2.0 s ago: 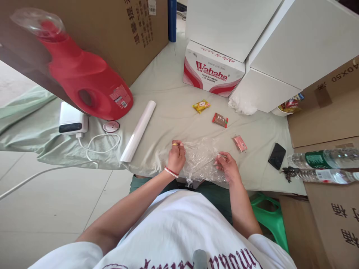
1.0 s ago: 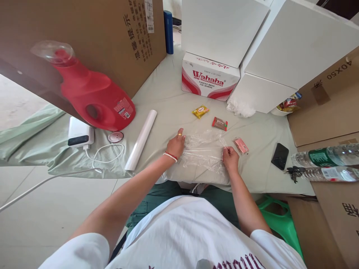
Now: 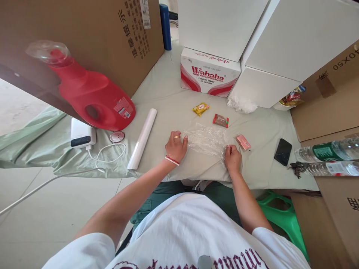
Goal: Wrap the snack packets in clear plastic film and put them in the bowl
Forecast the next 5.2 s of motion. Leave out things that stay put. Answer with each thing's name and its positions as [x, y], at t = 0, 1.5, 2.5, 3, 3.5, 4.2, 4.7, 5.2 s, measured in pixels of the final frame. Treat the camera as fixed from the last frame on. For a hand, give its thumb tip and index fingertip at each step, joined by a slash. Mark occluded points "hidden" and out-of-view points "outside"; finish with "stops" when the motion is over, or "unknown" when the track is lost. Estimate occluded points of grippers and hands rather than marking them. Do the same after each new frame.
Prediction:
clear plastic film sheet: [205, 140] [208, 147] [208, 145] [207, 145] [208, 145] [208, 148] stops
left hand: [185, 137]/[181, 133] [185, 154]/[194, 150] [190, 154]/[190, 139] [195, 156]/[192, 140] stops
right hand: [229, 146]/[226, 148] [227, 147]/[224, 150] [232, 125]/[236, 127] [215, 130]/[219, 130] [235, 124]/[235, 125] [238, 154]/[233, 151] [226, 122]/[222, 122] [220, 120]/[220, 115]

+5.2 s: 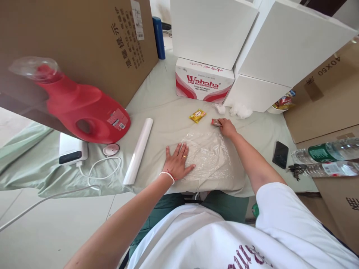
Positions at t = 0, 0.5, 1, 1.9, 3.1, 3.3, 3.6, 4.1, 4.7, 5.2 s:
red and brown snack packet: [216, 123] [207, 150] [200, 153] [204, 155] [201, 154] [201, 154] [202, 154] [202, 153] [194, 151] [238, 134]
clear plastic film sheet: [206, 154] [206, 154] [206, 154] [203, 151] [197, 153] [199, 154] [204, 154] [208, 154] [194, 151] [238, 134]
left hand: [195, 164]/[190, 147] [196, 165]/[189, 146] [195, 164]/[190, 147] [181, 151]/[181, 153] [183, 142]/[179, 141] [191, 153]/[187, 149] [191, 151]/[191, 148] [203, 162]/[207, 153] [185, 170]/[188, 166] [173, 165]/[174, 162]
right hand: [218, 126]/[217, 121] [208, 148]/[209, 147] [201, 160]/[198, 148] [224, 153]/[221, 153] [206, 162]/[196, 159] [208, 163]/[197, 160] [213, 168]/[204, 163] [219, 157]/[222, 154] [188, 155]/[192, 148] [246, 130]/[243, 129]

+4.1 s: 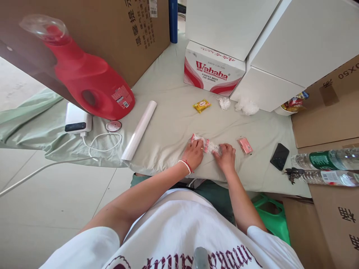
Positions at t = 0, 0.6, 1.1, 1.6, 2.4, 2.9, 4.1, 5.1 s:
red and brown snack packet: [200, 143] [193, 140] [240, 129] [262, 109] stops
clear plastic film sheet: [206, 145] [193, 139] [240, 128] [262, 109] stops
clear plastic film sheet: hidden hidden hidden hidden [234, 123] [200, 147] [184, 146] [243, 154]
left hand: [200, 152]/[205, 143] [181, 156]/[185, 152] [171, 149]/[172, 147] [170, 150]/[172, 147] [169, 150]/[169, 147] [201, 152]/[197, 135] [186, 148]/[179, 139] [243, 96]/[233, 96]
right hand: [217, 149]/[220, 147] [186, 142]/[191, 137] [248, 126]/[245, 124] [270, 100]/[271, 101] [253, 110]/[254, 114] [212, 142]/[213, 144] [214, 128]/[211, 124] [261, 166]/[262, 165]

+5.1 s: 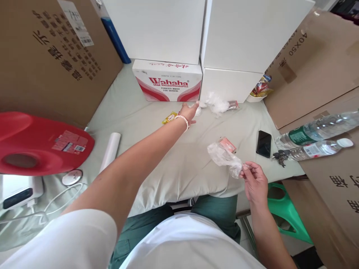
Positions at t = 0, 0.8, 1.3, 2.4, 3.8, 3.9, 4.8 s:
clear plastic film sheet: [224, 158] [206, 159] [193, 173] [185, 160] [193, 159] [190, 165] [183, 152]
left hand: [204, 100]/[196, 102] [197, 159]/[190, 156] [176, 162]/[178, 160] [156, 162]/[155, 166] [177, 168]/[179, 169] [168, 163]/[171, 164] [154, 151]/[156, 155]
right hand: [244, 166]/[246, 163] [211, 183]/[209, 185] [202, 165]/[209, 148] [206, 154]/[209, 159] [202, 149]/[206, 156] stops

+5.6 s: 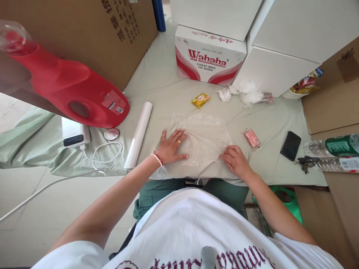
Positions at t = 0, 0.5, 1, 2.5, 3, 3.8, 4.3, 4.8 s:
yellow snack packet: [200, 99] [200, 99] [199, 99] [197, 141] [203, 141] [203, 141] [197, 142] [202, 139]
clear plastic film sheet: [202, 140] [201, 142] [203, 143] [203, 143] [203, 140] [202, 135] [191, 137] [202, 136]
left hand: [188, 155]/[187, 135] [186, 160]/[189, 137] [187, 161]/[189, 138] [177, 156]/[183, 141] [178, 164]/[182, 165] [182, 142]/[187, 134] [184, 135]/[180, 125] [202, 141]/[207, 141]
right hand: [224, 159]/[217, 158] [220, 136]/[217, 136] [202, 100]/[201, 97] [199, 147]/[197, 134] [224, 164]/[219, 162] [203, 124]/[205, 111] [201, 149]/[196, 147] [204, 153]/[198, 150]

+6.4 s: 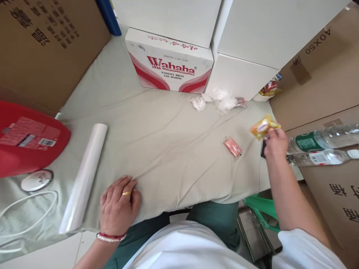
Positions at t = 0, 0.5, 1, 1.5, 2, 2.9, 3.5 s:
yellow snack packet: hidden [251, 110] [246, 111] [240, 112] stops
clear plastic film sheet: hidden [251, 110] [246, 111] [240, 112] stops
clear plastic film sheet: [227, 104] [227, 104] [223, 103] [218, 109] [208, 109] [180, 183] [176, 175]
left hand: [135, 189]/[137, 183] [133, 190]/[138, 182] [132, 191]/[136, 186] [132, 193]/[138, 186] [129, 194]/[134, 190] [171, 184]/[167, 185] [135, 173]/[131, 177]

